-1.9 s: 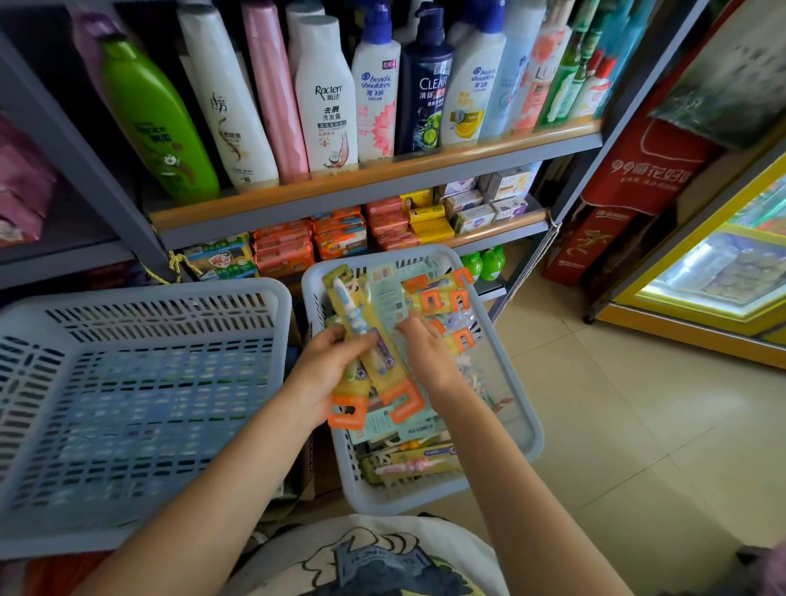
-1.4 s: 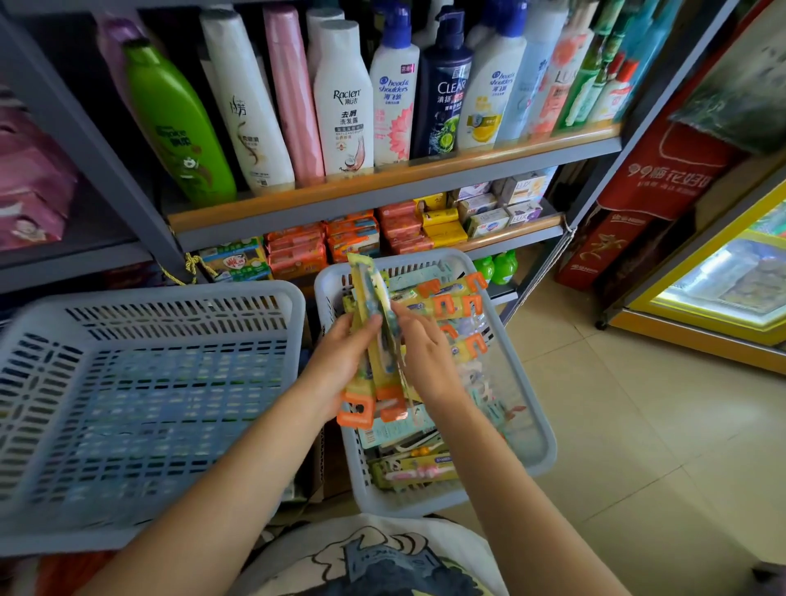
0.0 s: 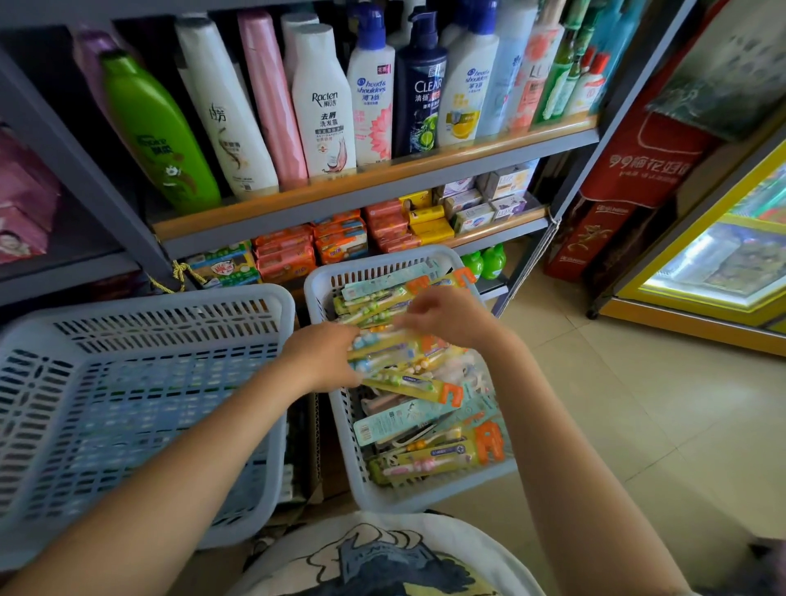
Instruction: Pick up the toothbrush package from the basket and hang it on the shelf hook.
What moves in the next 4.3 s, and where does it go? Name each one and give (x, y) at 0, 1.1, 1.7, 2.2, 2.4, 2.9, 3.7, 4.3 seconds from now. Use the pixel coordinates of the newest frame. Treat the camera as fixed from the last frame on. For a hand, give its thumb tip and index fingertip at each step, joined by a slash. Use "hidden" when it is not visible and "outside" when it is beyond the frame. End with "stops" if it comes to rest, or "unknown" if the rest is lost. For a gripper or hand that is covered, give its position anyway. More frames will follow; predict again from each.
yellow toothbrush package, blue brush: (391, 356) (360, 353) (356, 351) (340, 334) (337, 336) (340, 328) (281, 281) outside
yellow toothbrush package, green brush: hidden hidden hidden hidden hidden hidden (353, 263) outside
yellow toothbrush package, orange brush: hidden hidden hidden hidden hidden hidden (337, 275) outside
yellow toothbrush package, green brush: hidden hidden hidden hidden hidden hidden (319, 276) outside
left hand: (364, 372)/(354, 350) (384, 383)/(384, 369) (385, 375)/(380, 355) (369, 354)/(358, 341) (369, 354)/(358, 340) (371, 352)/(363, 335) (330, 308)/(321, 289) outside
right hand: (387, 319)/(407, 319) (429, 369)/(427, 383) (421, 366)/(419, 370) (390, 309)/(399, 336) (383, 312)/(391, 333) (408, 328)/(404, 333) (353, 262)/(320, 280) outside

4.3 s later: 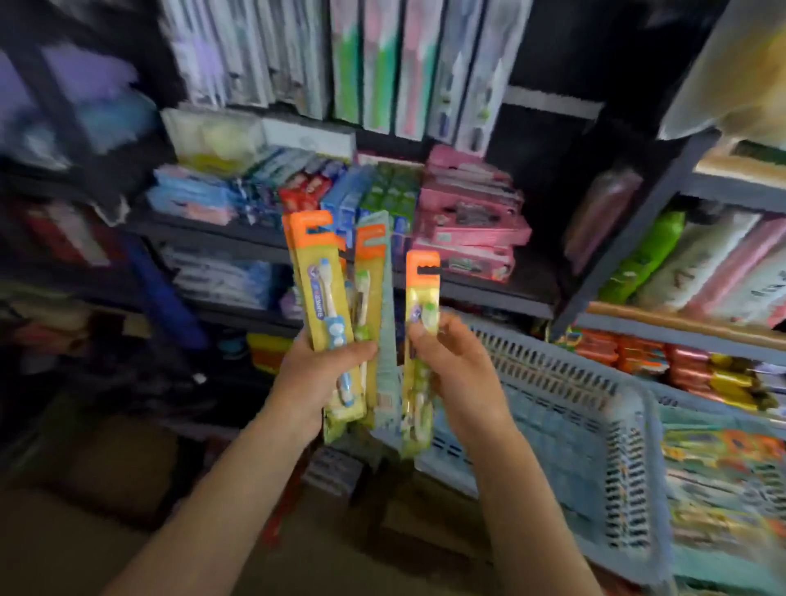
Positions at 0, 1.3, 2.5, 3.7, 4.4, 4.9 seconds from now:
yellow toothbrush package, blue brush: (328, 317) (57, 98) outside outside outside outside
yellow toothbrush package, green brush: (420, 350) (56, 39) outside outside outside outside
yellow toothbrush package, orange brush: (386, 320) outside outside outside (24, 1) (33, 8)
yellow toothbrush package, green brush: (366, 313) (107, 95) outside outside (20, 28) outside
left hand: (378, 349)/(359, 322) (128, 129)/(103, 104) outside (19, 65)/outside (45, 67)/(26, 39) (24, 48)/(4, 18)
right hand: (409, 326)/(409, 338) (159, 91)/(161, 93) outside (91, 33)/(89, 51) (10, 11)/(30, 37) (37, 34)/(20, 29)

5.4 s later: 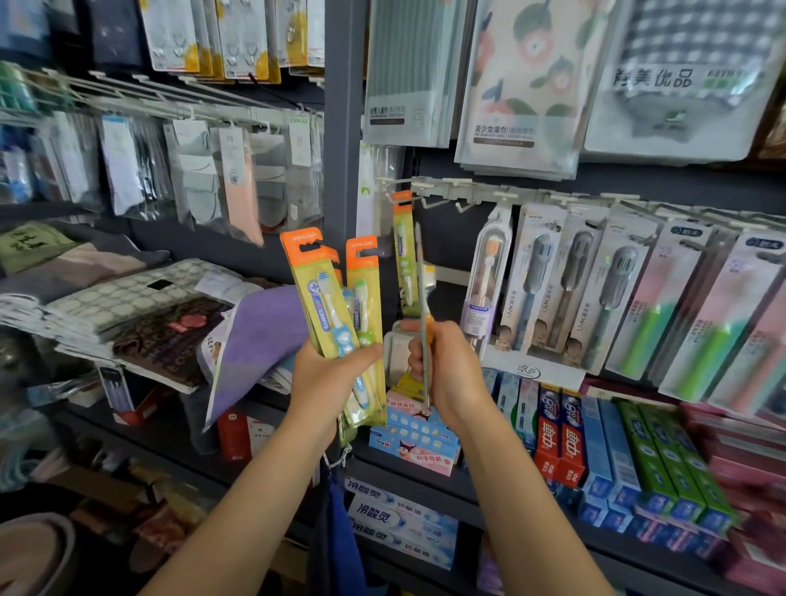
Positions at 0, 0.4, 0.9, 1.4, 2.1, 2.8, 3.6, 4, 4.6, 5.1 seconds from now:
yellow toothbrush package, blue brush: (332, 327) (327, 315) (320, 305) (321, 303) (329, 308) (370, 325) (369, 320) (366, 313) (368, 313) (371, 303)
yellow toothbrush package, green brush: hidden hidden hidden hidden hidden hidden (373, 270) (372, 262) (371, 250) (374, 249)
yellow toothbrush package, orange brush: (424, 317) (425, 294) (404, 264) (397, 258) (405, 267) (436, 240) stops
yellow toothbrush package, green brush: (366, 317) (361, 306) (353, 295) (352, 293) (359, 303) (407, 326) (434, 320) (439, 299) (445, 292) (449, 275)
yellow toothbrush package, blue brush: hidden hidden hidden hidden hidden (385, 287) (402, 302) (393, 294) (402, 294) (406, 288)
left hand: (380, 346)/(363, 322) (378, 335)/(359, 311) (370, 324)/(348, 300) (369, 326)/(347, 302) (378, 334)/(357, 314) (408, 352)/(401, 335) (419, 342)/(412, 333) (415, 340)/(410, 328) (419, 342)/(417, 325) (423, 327)/(418, 321)
right hand: (426, 324)/(398, 327) (415, 302)/(416, 294) (405, 275)/(407, 270) (401, 272)/(404, 267) (419, 308)/(414, 319) (430, 334)/(417, 351) (427, 368)/(419, 372) (428, 363)/(418, 359) (436, 358)/(424, 354) (442, 342)/(430, 340)

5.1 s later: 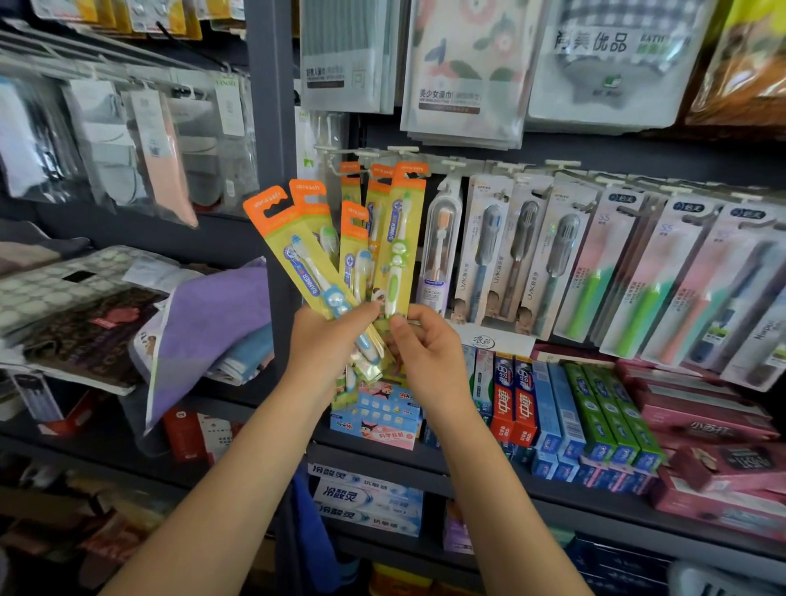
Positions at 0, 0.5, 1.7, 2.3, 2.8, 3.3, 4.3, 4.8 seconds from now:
yellow toothbrush package, blue brush: (319, 283) (326, 296) (307, 308) (285, 289) (294, 252) (300, 256) (335, 279) (390, 247)
yellow toothbrush package, green brush: (318, 224) (328, 244) (312, 265) (293, 245) hidden hidden hidden (320, 278)
yellow toothbrush package, green brush: (398, 248) (397, 250) (399, 224) stops
yellow toothbrush package, blue brush: (356, 264) (361, 281) (356, 326) (353, 297) (358, 245) (367, 239) (367, 232) (367, 232)
left hand: (375, 305)/(370, 298) (377, 319)/(373, 309) (361, 328)/(356, 317) (342, 312)/(339, 298) (333, 286)/(331, 283) (335, 288)/(332, 288) (357, 270)/(361, 298) (325, 268)/(327, 284)
right hand: (396, 318)/(384, 318) (392, 320)/(384, 328) (366, 334)/(364, 332) (355, 318)/(350, 308) (367, 262)/(359, 252) (377, 262)/(376, 285) (339, 327)/(336, 326) (395, 292)/(390, 295)

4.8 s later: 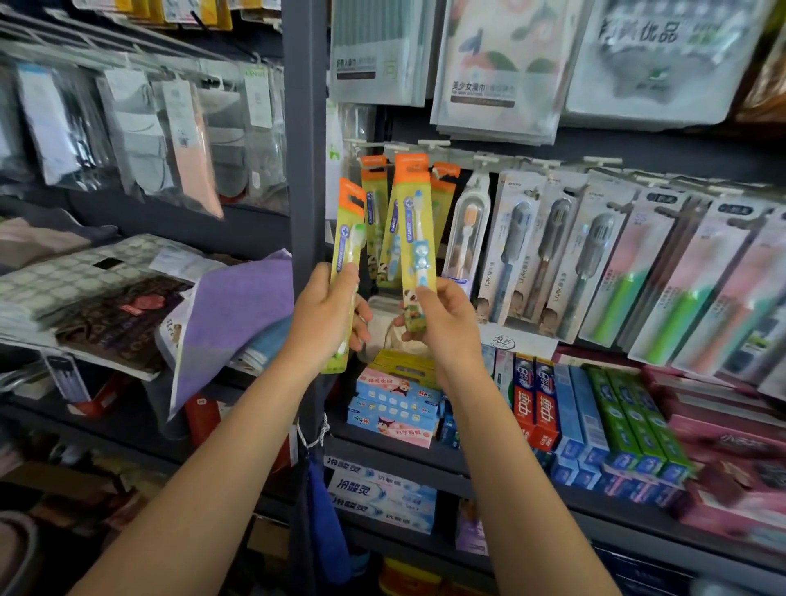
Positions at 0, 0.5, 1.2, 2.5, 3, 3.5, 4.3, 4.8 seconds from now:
yellow toothbrush package, blue brush: (416, 243) (431, 240) (437, 220) (437, 220) hidden hidden hidden hidden
yellow toothbrush package, green brush: (345, 273) (349, 266) (381, 268) (408, 228) hidden hidden hidden hidden
left hand: (351, 263)/(352, 279) (351, 260)/(360, 272) (385, 253)/(393, 259) (392, 307)/(394, 300) (554, 594)/(541, 554) outside outside outside
right hand: (419, 289)/(415, 293) (423, 280)/(420, 283) (393, 300)/(383, 312) (399, 318)/(388, 332) outside outside outside outside

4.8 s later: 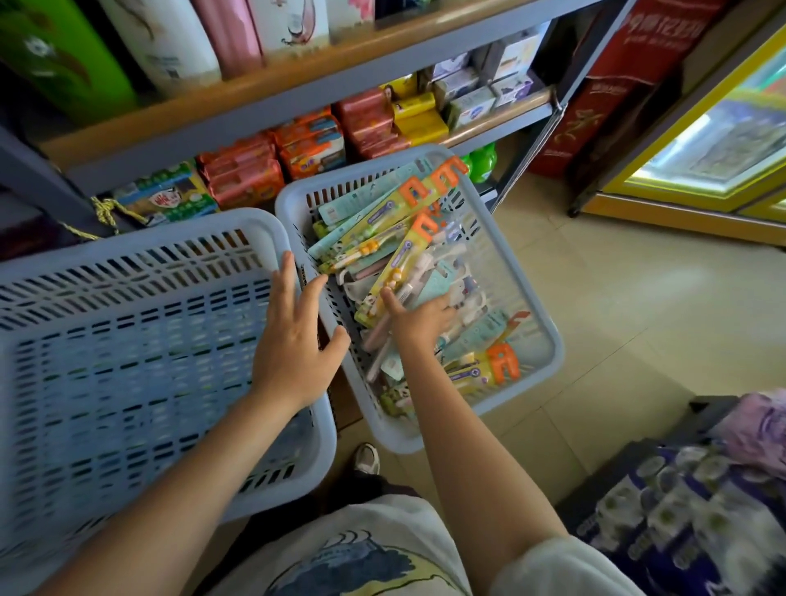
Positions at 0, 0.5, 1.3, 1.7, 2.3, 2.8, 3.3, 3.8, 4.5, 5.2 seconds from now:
bunch of clear and yellow toothbrush packages: (400, 285) (398, 283) (399, 301) (409, 294) (367, 283) (317, 313) (311, 240) (294, 223) (292, 228) (313, 240)
bunch of yellow toothbrush packages: (391, 215) (391, 215) (391, 215) (391, 215) (391, 215) (391, 215) (391, 215) (391, 205) (393, 215) (421, 276)
left hand: (342, 322)/(323, 274) (343, 321)/(322, 273) (338, 319)/(319, 274) (340, 315)/(312, 270) (339, 279)/(343, 271) (357, 296)/(353, 269) (353, 235)/(329, 216) (332, 220)/(312, 206) (327, 227)/(308, 213) (352, 242)/(332, 223)
right hand: (384, 289)/(450, 298) (383, 302)/(414, 301) (383, 306)/(398, 299) (387, 302)/(398, 291) (371, 248)/(368, 241) (343, 251)/(311, 265) (405, 224)/(410, 227) (373, 191)/(425, 226) (369, 207)/(409, 232) (412, 271)/(425, 258)

